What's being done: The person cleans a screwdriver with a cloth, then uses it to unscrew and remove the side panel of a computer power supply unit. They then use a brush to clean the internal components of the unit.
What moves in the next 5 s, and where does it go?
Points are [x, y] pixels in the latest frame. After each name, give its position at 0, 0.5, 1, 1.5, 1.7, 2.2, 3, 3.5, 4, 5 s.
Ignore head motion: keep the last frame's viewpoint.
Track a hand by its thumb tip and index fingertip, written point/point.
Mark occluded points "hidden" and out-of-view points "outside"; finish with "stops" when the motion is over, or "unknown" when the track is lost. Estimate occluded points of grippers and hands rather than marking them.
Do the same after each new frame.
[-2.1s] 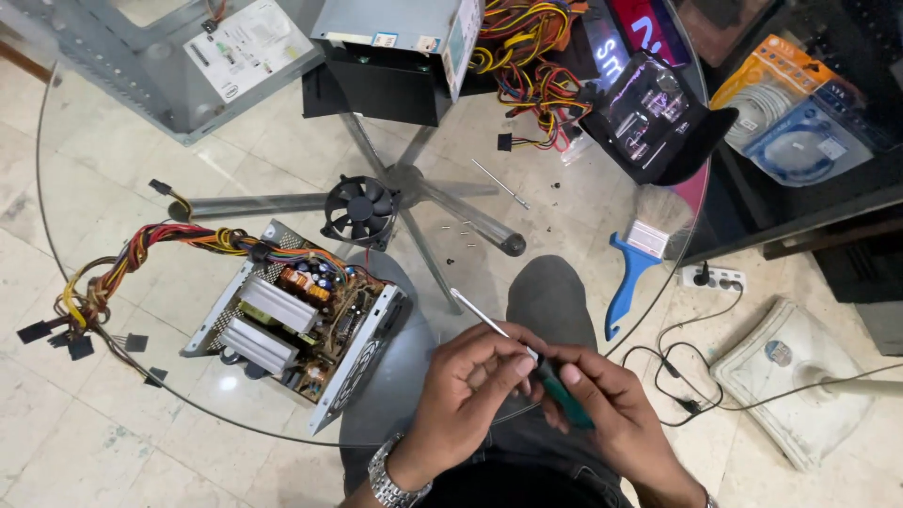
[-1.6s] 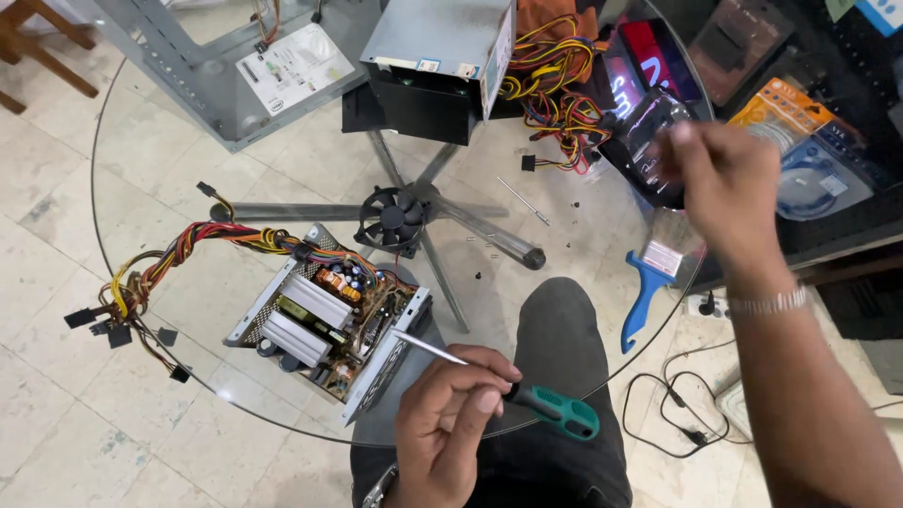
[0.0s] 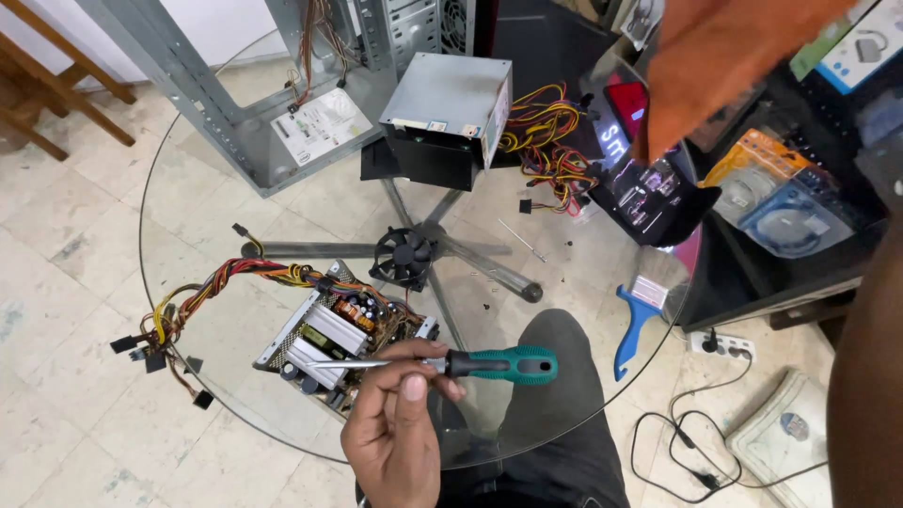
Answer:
green-handled screwdriver: [454, 364] [500, 423] [461, 361] [453, 352] [530, 426] [522, 421] [532, 414] [516, 409] [456, 357] [442, 373]
orange cloth: hidden [698, 374] [571, 445] [574, 401] [541, 448] [537, 435] [544, 437] [548, 427] [560, 396] [547, 405]
left hand: [415, 378]/[435, 377] [462, 364]/[476, 357] [501, 389]/[513, 399] [494, 380]/[508, 375] [481, 392]/[502, 385] [500, 373]/[520, 375] [496, 397]/[513, 397] [499, 367]/[514, 367] [508, 366]/[523, 368] [508, 380]/[518, 383]

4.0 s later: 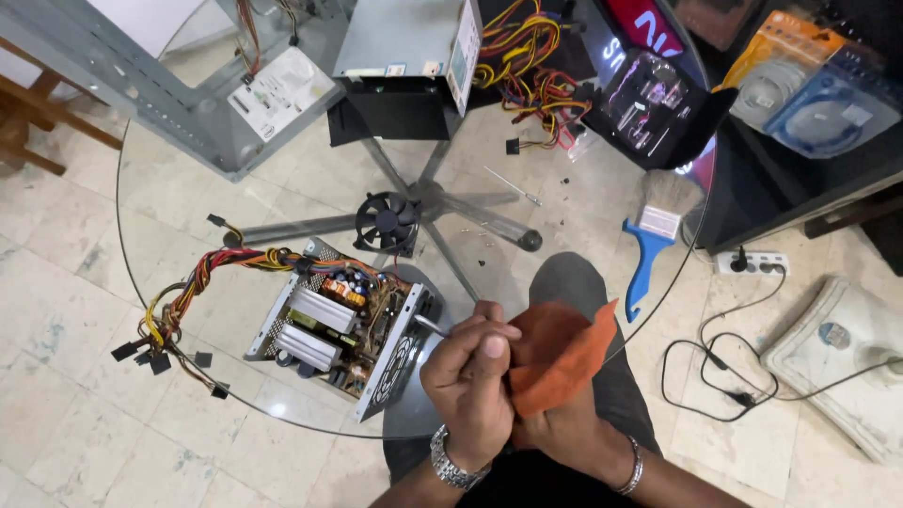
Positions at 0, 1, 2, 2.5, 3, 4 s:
green-handled screwdriver: [435, 329] [423, 348] [453, 382] [454, 416] [453, 447] [559, 382]
orange cloth: [559, 353] [549, 361] [561, 410] [720, 302] [647, 207] [505, 23]
left hand: [491, 332]/[510, 330] [494, 347]/[507, 347] [364, 366]/[399, 360] [397, 399]/[428, 390] [424, 420]/[442, 406] [460, 329]/[487, 330]
right hand: [520, 364]/[519, 381] [529, 360]/[509, 338] [570, 383]/[577, 416] [656, 177]/[730, 156] outside [584, 405]/[570, 380]

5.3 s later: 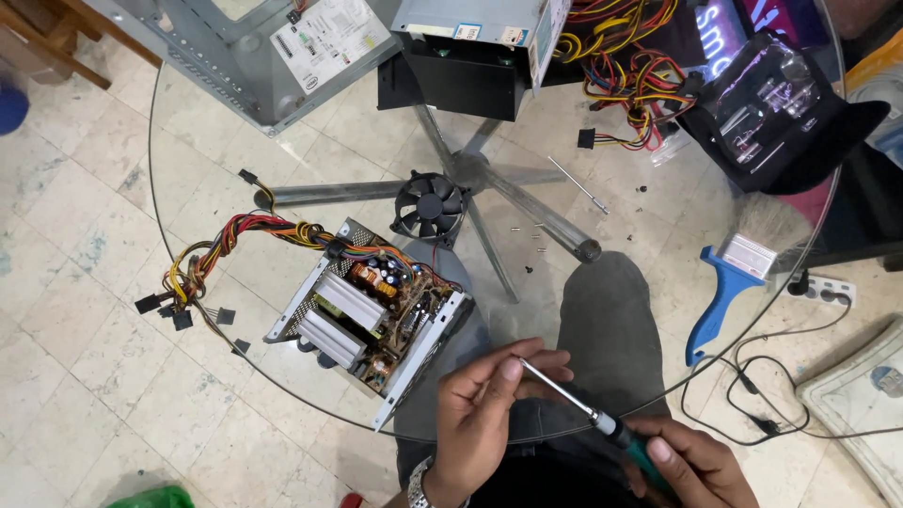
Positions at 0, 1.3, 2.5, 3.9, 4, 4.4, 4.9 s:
green-handled screwdriver: [610, 426] [541, 410] [539, 417] [582, 415] stops
open power supply unit with cables: [367, 319] [365, 321] [347, 324] [332, 332] stops
left hand: [515, 363]/[541, 341] [426, 384]/[420, 346] [397, 392]/[412, 353] [383, 391]/[406, 351] stops
right hand: [653, 441]/[620, 425] [557, 441]/[553, 406] [543, 440]/[554, 422] [580, 442]/[591, 422] [591, 443]/[586, 397] [594, 447]/[607, 428] [582, 454]/[601, 429]

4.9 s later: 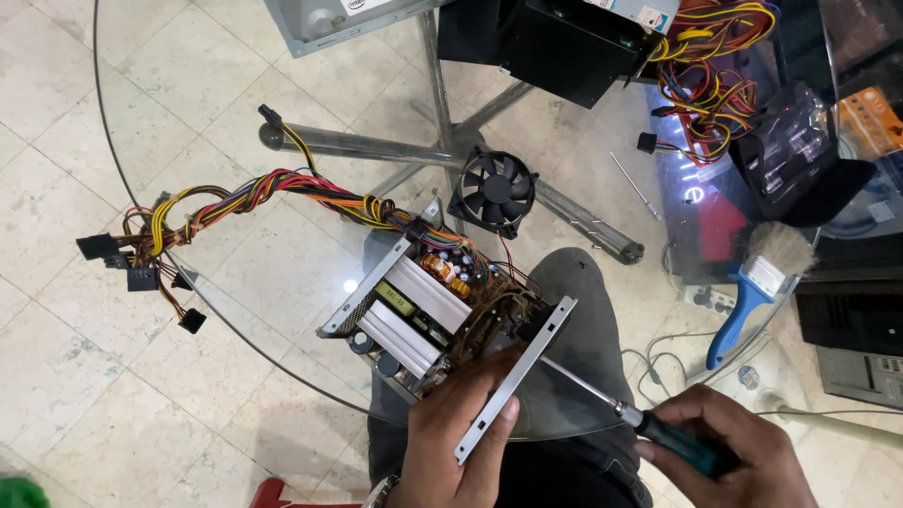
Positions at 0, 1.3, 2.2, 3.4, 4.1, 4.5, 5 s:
green-handled screwdriver: [641, 421] [637, 407] [634, 400] [618, 408] [625, 398] [622, 400] [596, 399]
left hand: [512, 397]/[529, 354] [515, 396]/[527, 352] [518, 391]/[530, 346] [526, 394]/[537, 345] [523, 392]/[528, 342] [517, 393]/[516, 344] [511, 395]/[512, 350]
right hand: [636, 453]/[658, 430] [654, 430]/[651, 415] [643, 430]/[654, 403] [642, 417]/[626, 440] [639, 431]/[650, 404] [637, 437]/[654, 412] [625, 418]/[618, 414]

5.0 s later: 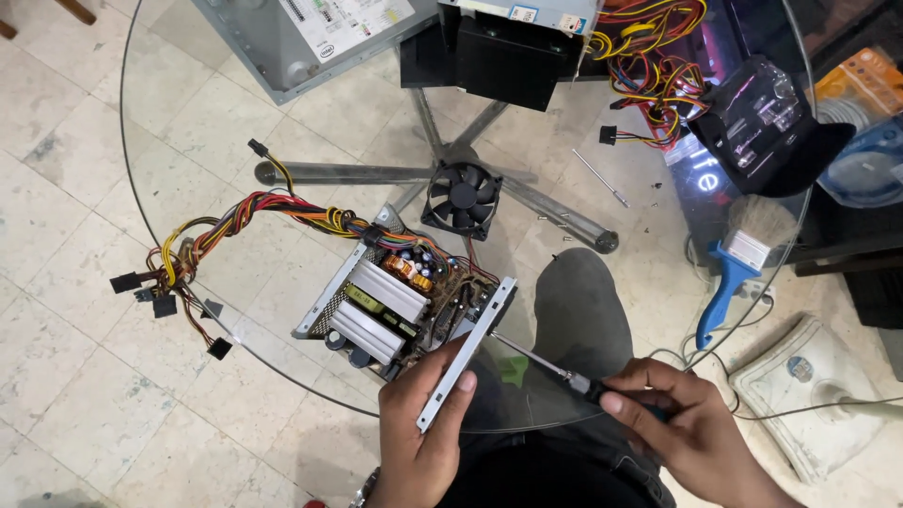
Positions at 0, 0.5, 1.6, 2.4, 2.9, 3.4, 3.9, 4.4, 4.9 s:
green-handled screwdriver: [587, 387] [634, 377] [613, 320] [609, 340] stops
open power supply unit with cables: [402, 310] [423, 328] [449, 310] [454, 312] [419, 305] [402, 308] [400, 314] [403, 318] [415, 316]
blue-handled paintbrush: [738, 267] [738, 267] [738, 267] [738, 267] [600, 276] [444, 249] [419, 269] [437, 252] [457, 255]
left hand: [469, 375]/[473, 337] [491, 380]/[501, 335] [422, 369]/[395, 283] [414, 388]/[432, 253] [434, 369]/[388, 255] [416, 361]/[383, 288] [415, 367]/[384, 291] [425, 369]/[389, 292] [430, 372]/[396, 294]
right hand: [608, 400]/[603, 397] [658, 398]/[649, 377] [612, 347]/[621, 336] [762, 301]/[718, 279] [619, 294]/[598, 262] [438, 258]/[458, 255] [422, 289]/[426, 269] [431, 263]/[461, 271] [449, 261]/[480, 266]

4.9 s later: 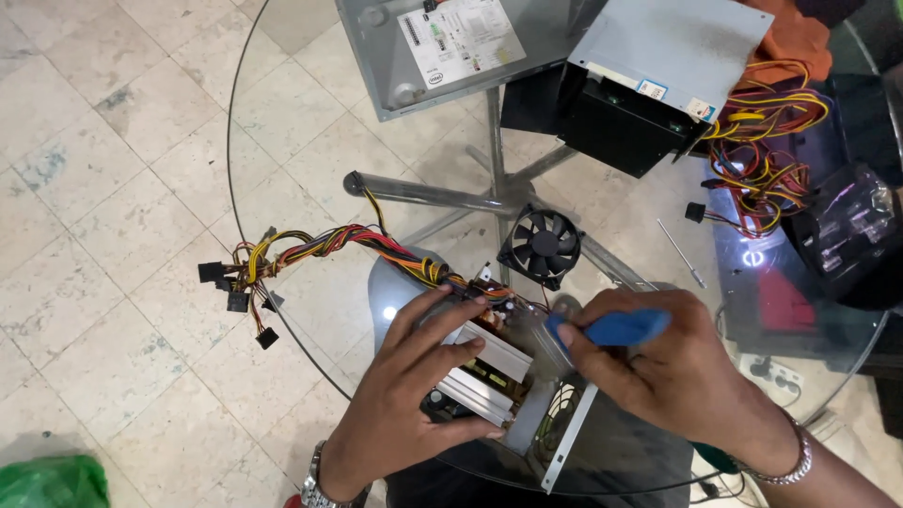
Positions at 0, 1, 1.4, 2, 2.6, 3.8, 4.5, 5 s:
open power supply unit with cables: [502, 374] [517, 360] [522, 361] [523, 385] [520, 413] [518, 362] [517, 372] [525, 369]
blue-handled paintbrush: [571, 332] [590, 402] [572, 433] [543, 504] outside [558, 407] [573, 444] outside
left hand: [508, 433]/[488, 349] [529, 412]/[493, 337] [528, 426]/[498, 343] [482, 408]/[500, 353] [441, 450]/[508, 368] [482, 394]/[498, 345] [482, 396]/[498, 348] [488, 424]/[491, 355]
right hand: [561, 334]/[587, 344] [558, 405]/[590, 420] [534, 434]/[561, 443] outside outside [550, 404]/[541, 354] [550, 409]/[569, 432] outside

